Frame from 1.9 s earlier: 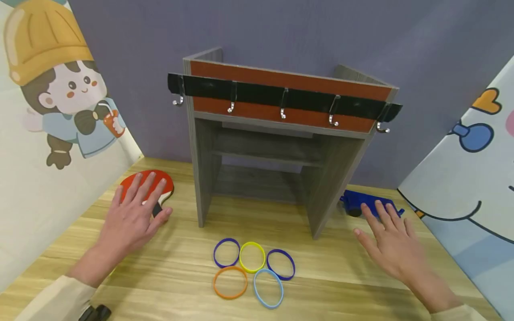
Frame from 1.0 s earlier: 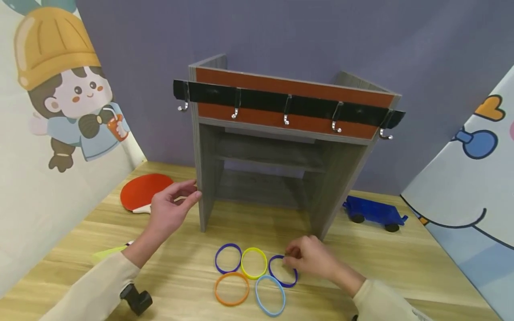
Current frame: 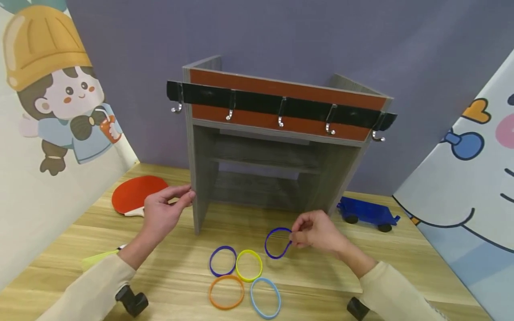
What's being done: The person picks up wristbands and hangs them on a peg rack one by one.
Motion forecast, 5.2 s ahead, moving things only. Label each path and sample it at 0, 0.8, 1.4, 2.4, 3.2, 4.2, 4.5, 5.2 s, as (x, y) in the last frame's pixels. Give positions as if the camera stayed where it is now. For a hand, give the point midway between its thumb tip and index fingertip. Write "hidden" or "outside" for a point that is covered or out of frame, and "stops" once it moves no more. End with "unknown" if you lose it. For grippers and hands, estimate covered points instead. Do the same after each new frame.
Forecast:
dark blue wristband: (278, 243) (236, 173) (190, 140) (184, 126) stops
light blue wristband: (266, 298) (266, 298) (266, 298) (266, 298) (266, 298) (266, 298) (269, 295) (282, 289)
right hand: (294, 240) (257, 176) (215, 147) (203, 139) (268, 222) (274, 287) (279, 289) (294, 279)

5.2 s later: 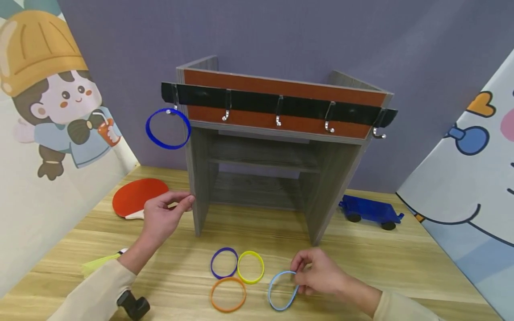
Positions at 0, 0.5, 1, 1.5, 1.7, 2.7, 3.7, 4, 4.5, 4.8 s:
light blue wristband: (284, 291) (292, 254) (284, 210) (266, 180) (262, 173) (230, 131) (228, 137) (224, 137) stops
right hand: (296, 280) (307, 251) (304, 214) (288, 188) (285, 181) (255, 142) (245, 151) (246, 158) (250, 192) (255, 210)

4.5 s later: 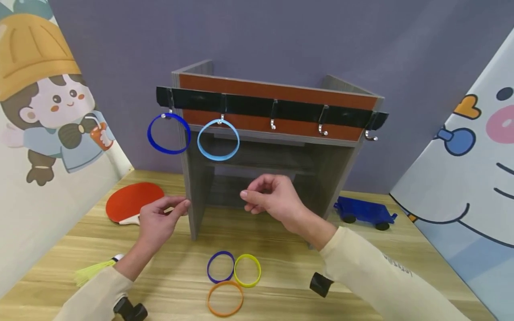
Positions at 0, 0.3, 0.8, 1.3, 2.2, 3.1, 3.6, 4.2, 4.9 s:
yellow wristband: (247, 270) (247, 270) (247, 270) (247, 270) (247, 271) (255, 270) (261, 263) (262, 252) (262, 223)
right hand: (246, 195) (251, 212) (259, 244) (262, 260) (257, 267) (266, 264) (274, 259) (278, 249) (284, 228)

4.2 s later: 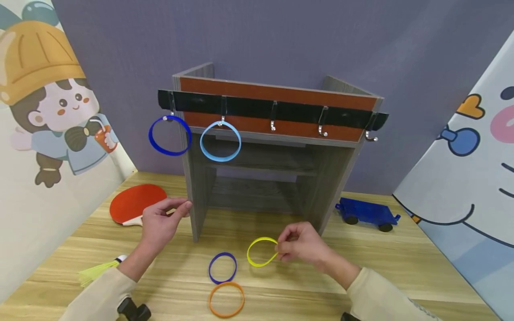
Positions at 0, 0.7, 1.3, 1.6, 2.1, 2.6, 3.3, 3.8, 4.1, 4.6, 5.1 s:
yellow wristband: (263, 252) (263, 224) (270, 198) (276, 177) (278, 149) (279, 144) (274, 143) (270, 146) stops
right hand: (280, 250) (285, 229) (292, 206) (296, 189) (298, 163) (295, 158) (290, 158) (283, 163) (282, 179) (271, 218) (261, 250)

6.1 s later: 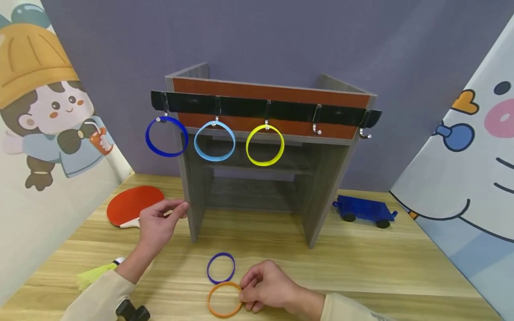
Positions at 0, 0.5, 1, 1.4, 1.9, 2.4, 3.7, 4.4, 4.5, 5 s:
orange wristband: (226, 300) (226, 299) (229, 305) (232, 306) (246, 297) (261, 267) (310, 156) (317, 141) (317, 141) (314, 148)
right hand: (241, 297) (240, 297) (241, 298) (246, 299) (262, 288) (279, 260) (328, 166) (335, 153) (335, 153) (330, 157)

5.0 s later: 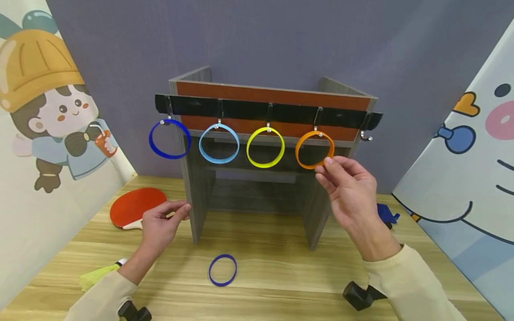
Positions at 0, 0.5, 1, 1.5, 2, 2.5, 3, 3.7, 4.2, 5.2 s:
purple-blue wristband: (223, 270) (223, 270) (223, 270) (223, 270) (223, 270) (223, 270) (223, 269) (225, 272) (236, 281) (275, 253)
right hand: (331, 158) (324, 168) (281, 206) (251, 242) (235, 271) (234, 269) (234, 269) (237, 271) (250, 276) (292, 251)

